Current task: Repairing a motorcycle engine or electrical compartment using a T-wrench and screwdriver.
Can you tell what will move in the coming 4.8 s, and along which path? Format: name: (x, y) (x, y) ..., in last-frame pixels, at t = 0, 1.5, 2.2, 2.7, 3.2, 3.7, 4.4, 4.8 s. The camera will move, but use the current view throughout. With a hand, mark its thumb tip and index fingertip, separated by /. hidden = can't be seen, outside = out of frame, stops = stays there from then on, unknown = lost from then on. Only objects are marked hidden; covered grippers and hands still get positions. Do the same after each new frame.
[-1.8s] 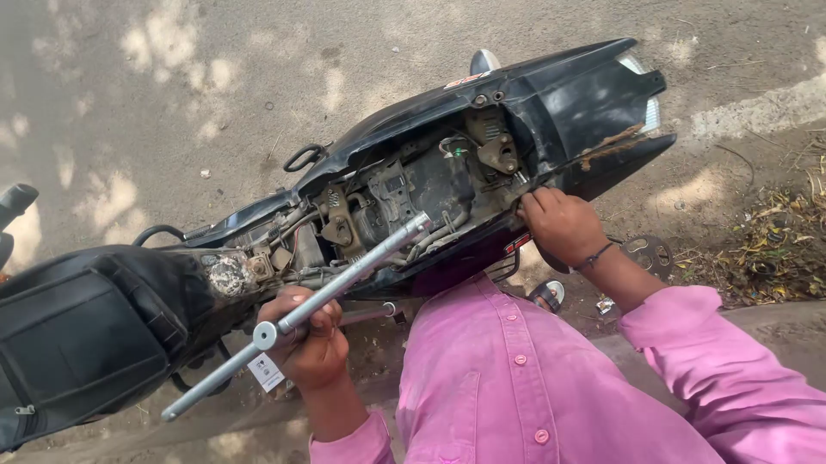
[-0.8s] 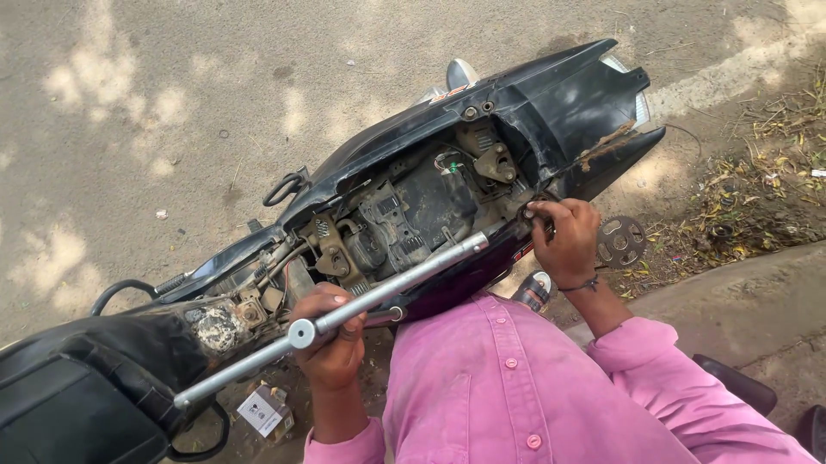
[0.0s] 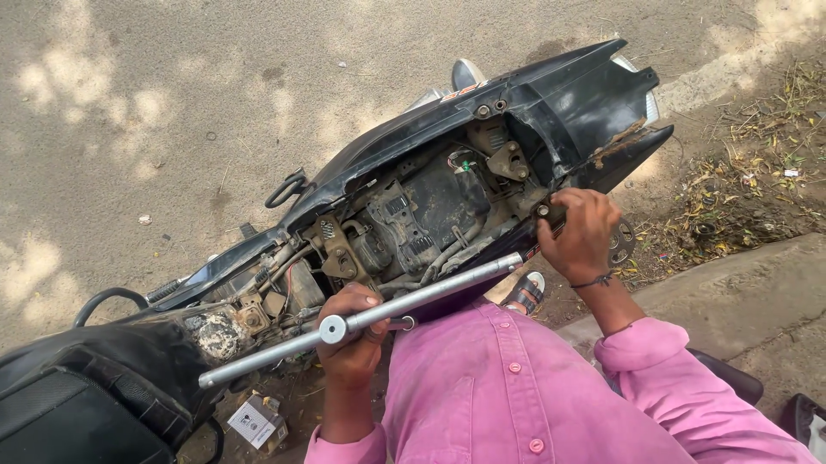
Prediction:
silver T-handle socket wrench: (339, 327) (331, 321) (327, 316) (347, 295) (359, 283) (315, 303) (351, 284) (360, 275)
right hand: (546, 218)/(553, 198) (538, 216)/(552, 199) (545, 216)/(548, 206) (543, 216)/(546, 207) (547, 227)/(537, 212) stops

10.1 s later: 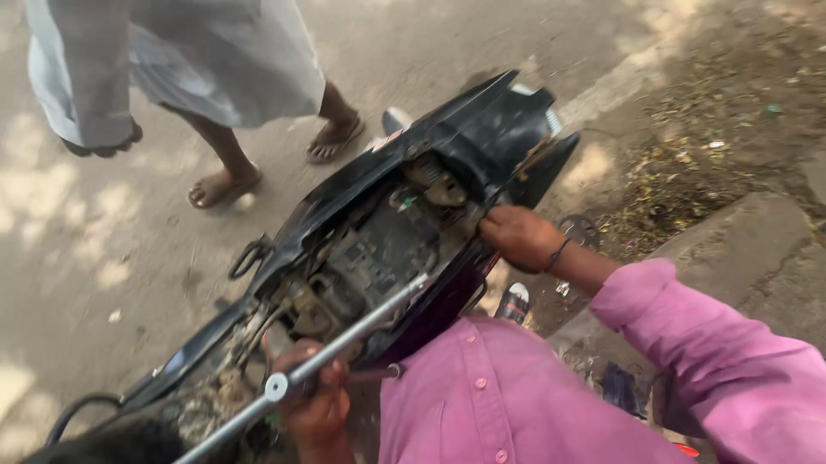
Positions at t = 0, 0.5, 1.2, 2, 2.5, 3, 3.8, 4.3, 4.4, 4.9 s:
silver T-handle socket wrench: (284, 383) (268, 456) outside outside outside outside outside outside outside outside
left hand: (330, 368)/(307, 356) (313, 424)/(287, 413) (511, 431)/(477, 441) outside (570, 452)/outside (570, 452)/outside (577, 460)/outside (566, 451)/(541, 461) (568, 451)/(540, 462) (575, 446)/(549, 459)
right hand: (489, 241)/(491, 234) (489, 232)/(507, 219) (495, 217)/(498, 210) (497, 222)/(501, 199) (492, 210)/(486, 218) (487, 210)/(484, 229) (493, 214)/(493, 235) (491, 215)/(489, 227) (494, 216)/(492, 230) (486, 213)/(484, 219)

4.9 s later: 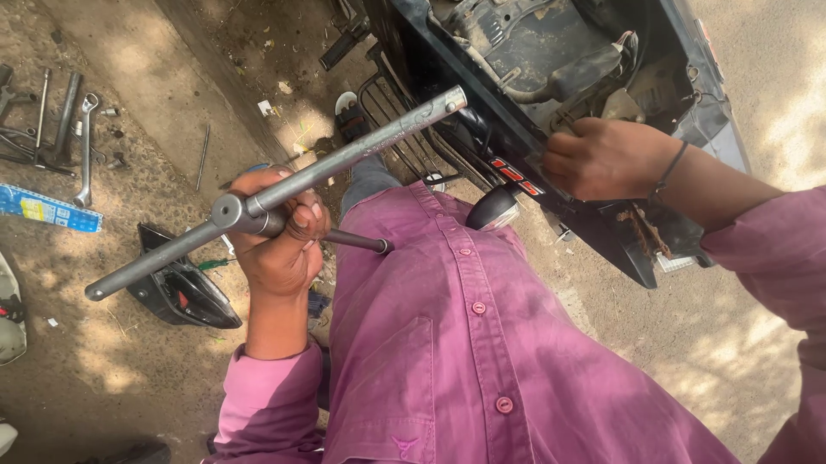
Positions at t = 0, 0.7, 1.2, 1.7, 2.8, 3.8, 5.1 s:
silver T-handle socket wrench: (241, 209) (256, 168) (301, 161) (282, 169) (314, 157) (269, 182) (284, 161)
left hand: (305, 217)/(282, 185) (323, 187)/(297, 149) (351, 179)/(333, 137) (339, 184)/(314, 145) (365, 180)/(351, 135) (330, 194)/(310, 155) (336, 184)/(321, 140)
right hand: (570, 166)/(563, 162) (535, 162)/(564, 185) (552, 171)/(559, 170) (553, 175)/(564, 168) (560, 174)/(574, 177) (552, 174)/(570, 169) (560, 179)/(568, 164)

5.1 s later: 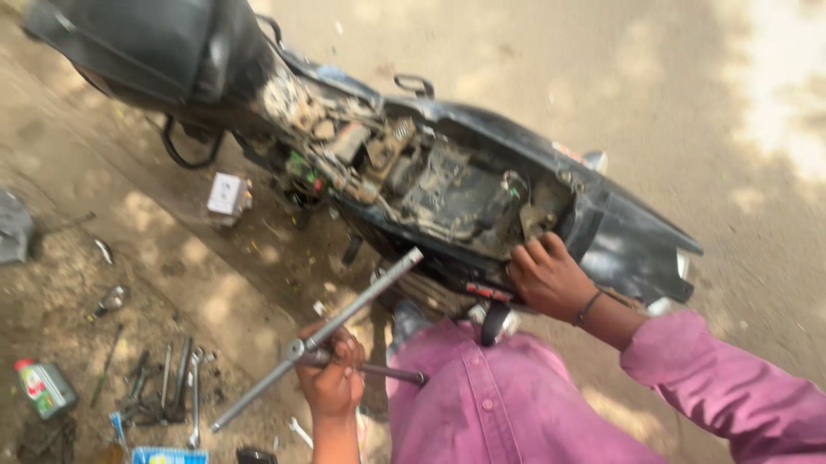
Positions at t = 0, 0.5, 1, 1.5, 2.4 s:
silver T-handle socket wrench: (307, 348) (320, 345) (323, 342) (331, 338) hidden
left hand: (342, 351)/(329, 326) (355, 346)/(338, 323) (358, 344)/(342, 322) (364, 340)/(349, 317) unknown
right hand: (518, 283)/(519, 270) (512, 278)/(522, 273) (512, 273)/(523, 276) (513, 278)/(523, 272) (493, 275)/(511, 276)

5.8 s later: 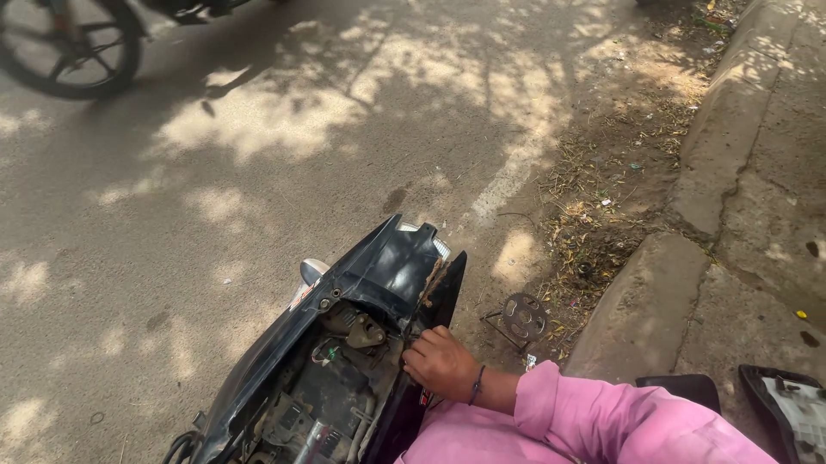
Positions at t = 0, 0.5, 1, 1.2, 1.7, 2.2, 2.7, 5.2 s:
silver T-handle socket wrench: hidden hidden hidden outside outside outside (196, 254) (283, 224)
right hand: (411, 367)/(410, 359) (416, 369)/(403, 365) (419, 365)/(407, 363) (409, 311)/(397, 306) (322, 306)/(329, 292) (282, 301)/(280, 297) (341, 241)/(326, 220) (304, 199)/(309, 194)

